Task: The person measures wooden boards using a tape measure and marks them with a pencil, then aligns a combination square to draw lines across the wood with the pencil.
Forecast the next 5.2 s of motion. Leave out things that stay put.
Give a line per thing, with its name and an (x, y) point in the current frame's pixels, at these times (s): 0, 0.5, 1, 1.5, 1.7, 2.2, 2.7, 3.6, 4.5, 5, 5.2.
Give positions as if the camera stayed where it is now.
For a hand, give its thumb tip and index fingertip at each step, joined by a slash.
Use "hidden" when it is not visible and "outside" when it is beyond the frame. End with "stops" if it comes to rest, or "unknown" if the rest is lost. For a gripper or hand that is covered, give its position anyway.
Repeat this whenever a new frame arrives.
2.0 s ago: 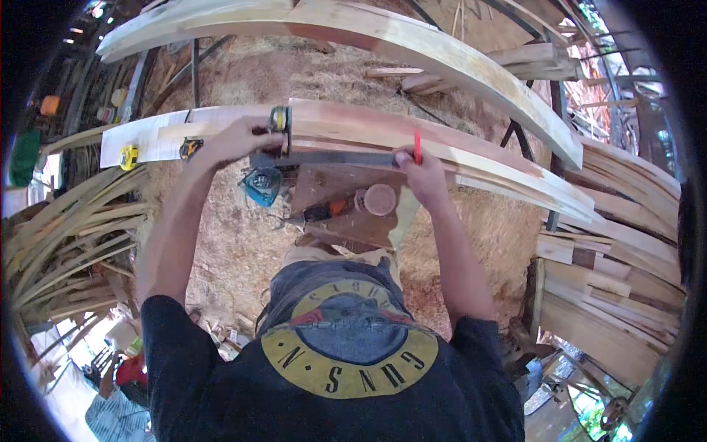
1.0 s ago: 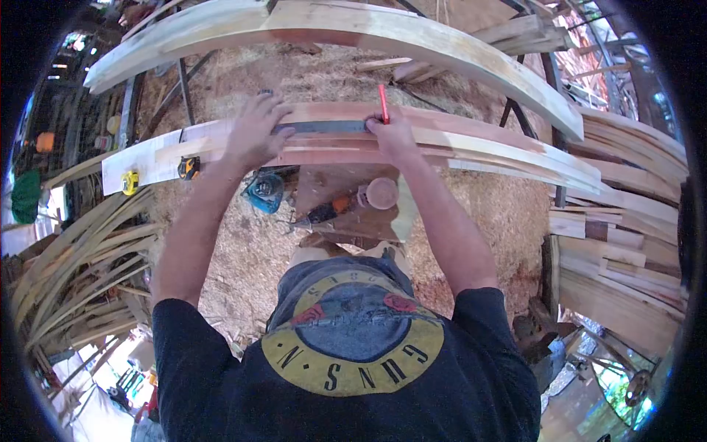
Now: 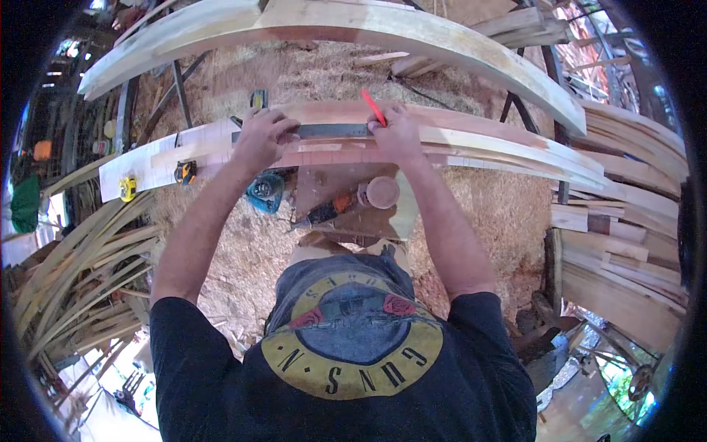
red carpenter pencil: (374, 107) (378, 109) (375, 110) (436, 124) (416, 128) (372, 131) (362, 136) (356, 140) stops
right hand: (373, 123)/(375, 120) (374, 124)/(375, 119) (374, 125)/(374, 119) (426, 109)/(406, 111) (396, 114)/(383, 120) (341, 128)/(340, 127) (334, 132)/(335, 132) stops

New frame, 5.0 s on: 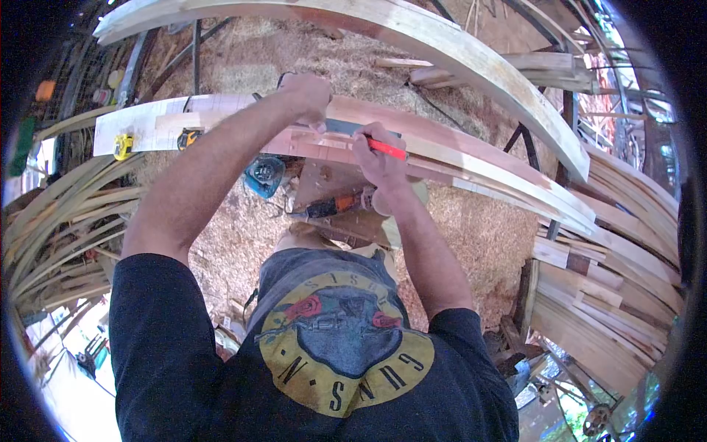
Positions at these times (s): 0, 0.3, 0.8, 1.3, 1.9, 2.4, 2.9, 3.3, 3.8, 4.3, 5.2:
red carpenter pencil: (382, 147) (382, 147) (393, 144) (396, 138) (381, 144) (379, 145) (378, 145) (378, 146) (378, 147) (378, 146) (417, 136)
right hand: (358, 136)/(360, 135) (360, 137)/(361, 136) (365, 133)/(364, 133) (369, 127)/(363, 128) (356, 133)/(355, 133) (356, 133)/(355, 133) (356, 134)/(355, 133) (355, 135)/(355, 135) (354, 136)/(356, 135) (354, 135)/(355, 135) (390, 122)/(383, 122)

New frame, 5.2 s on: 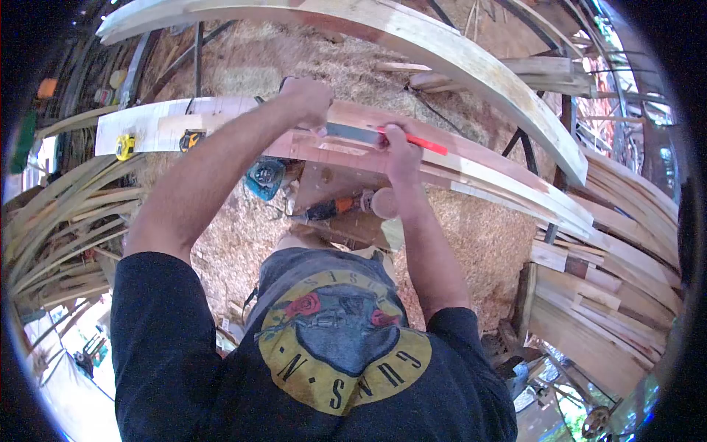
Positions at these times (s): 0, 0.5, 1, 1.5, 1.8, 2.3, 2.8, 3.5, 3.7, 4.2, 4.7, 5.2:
red carpenter pencil: (415, 140) (411, 162) (406, 160) (411, 160) (412, 159) (413, 159) (413, 158) (413, 155) (415, 157) (412, 153) (412, 152) (453, 162)
left hand: (317, 134)/(315, 116) (318, 136)/(312, 118) (315, 115)/(308, 80) (312, 127)/(299, 77) (315, 129)/(302, 74) (318, 132)/(302, 77) (319, 134)/(299, 81) (314, 133)/(297, 77) (314, 133)/(294, 78) stops
right hand: (389, 127)/(382, 127) (401, 146)/(404, 132) (396, 146)/(400, 135) (401, 147)/(404, 138) (402, 148)/(406, 138) (405, 147)/(412, 138) (405, 147)/(414, 137) (401, 145)/(412, 133) (401, 149)/(411, 136) (401, 149)/(412, 135) (402, 146)/(415, 133) (443, 143)/(438, 133)

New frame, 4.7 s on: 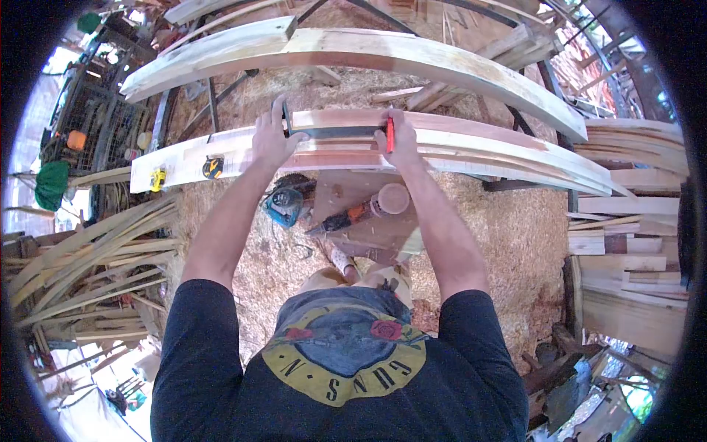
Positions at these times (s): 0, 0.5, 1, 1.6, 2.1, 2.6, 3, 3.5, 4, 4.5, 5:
red carpenter pencil: (390, 133) (426, 127) (374, 154) (364, 154) (363, 153) (375, 154) (374, 154) (386, 155) (395, 156) stops
right hand: (380, 130)/(386, 114) (410, 113)/(404, 107) (361, 148)/(363, 140) (352, 149)/(351, 143) (352, 147)/(351, 141) (364, 148)/(364, 140) (363, 148)/(363, 141) (373, 148)/(372, 140) (384, 149)/(383, 141) stops

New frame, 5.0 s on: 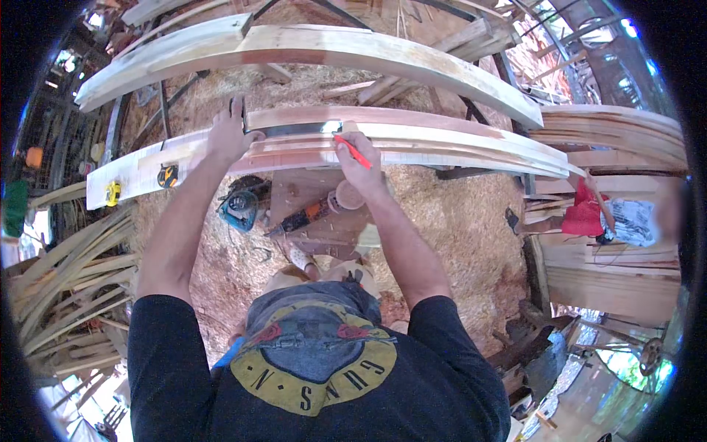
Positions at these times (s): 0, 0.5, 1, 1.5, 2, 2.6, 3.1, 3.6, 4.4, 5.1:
red carpenter pencil: (355, 152) (356, 153) (355, 152) (355, 152) (355, 152) (353, 153) (353, 153) (353, 153) (352, 152) (391, 181)
right hand: (341, 148)/(341, 140) (345, 148)/(345, 141) (344, 147)/(344, 142) (343, 147)/(343, 142) (343, 147)/(342, 142) (343, 147)/(343, 141) (342, 146)/(342, 141) (343, 143)/(343, 139) (342, 144)/(342, 140) (379, 172)/(374, 172)

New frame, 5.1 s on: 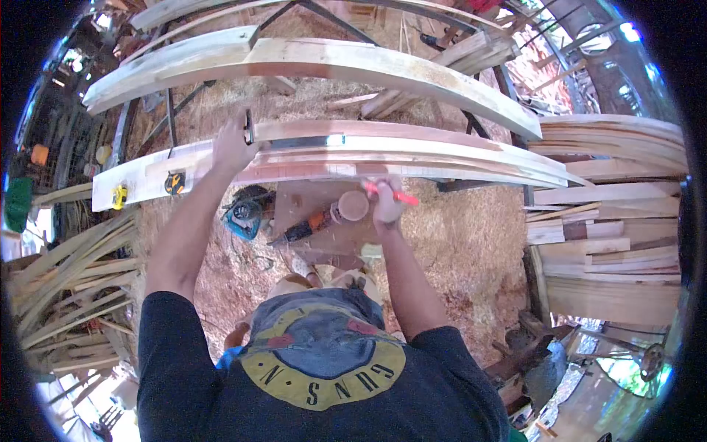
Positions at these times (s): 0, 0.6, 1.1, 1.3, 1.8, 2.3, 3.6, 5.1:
metal combination square: (284, 143) (314, 155) (297, 143) (289, 139) (289, 134) stops
red carpenter pencil: (391, 193) (327, 206) (306, 179) (300, 169) (303, 164) (301, 164) (312, 145) (302, 155)
left hand: (265, 138)/(244, 107) (288, 175)/(270, 177) (264, 166)/(252, 148) (270, 158)/(270, 136) (269, 151)/(275, 140) (273, 153)/(281, 137) (272, 158)/(285, 143) (275, 163)/(284, 143)
right hand: (380, 184)/(376, 185) (311, 209)/(311, 204) (294, 185)/(293, 185) (287, 177)/(285, 184) (285, 171)/(281, 173) (284, 171)/(280, 175) (294, 140)/(298, 140) (292, 148)/(292, 145)

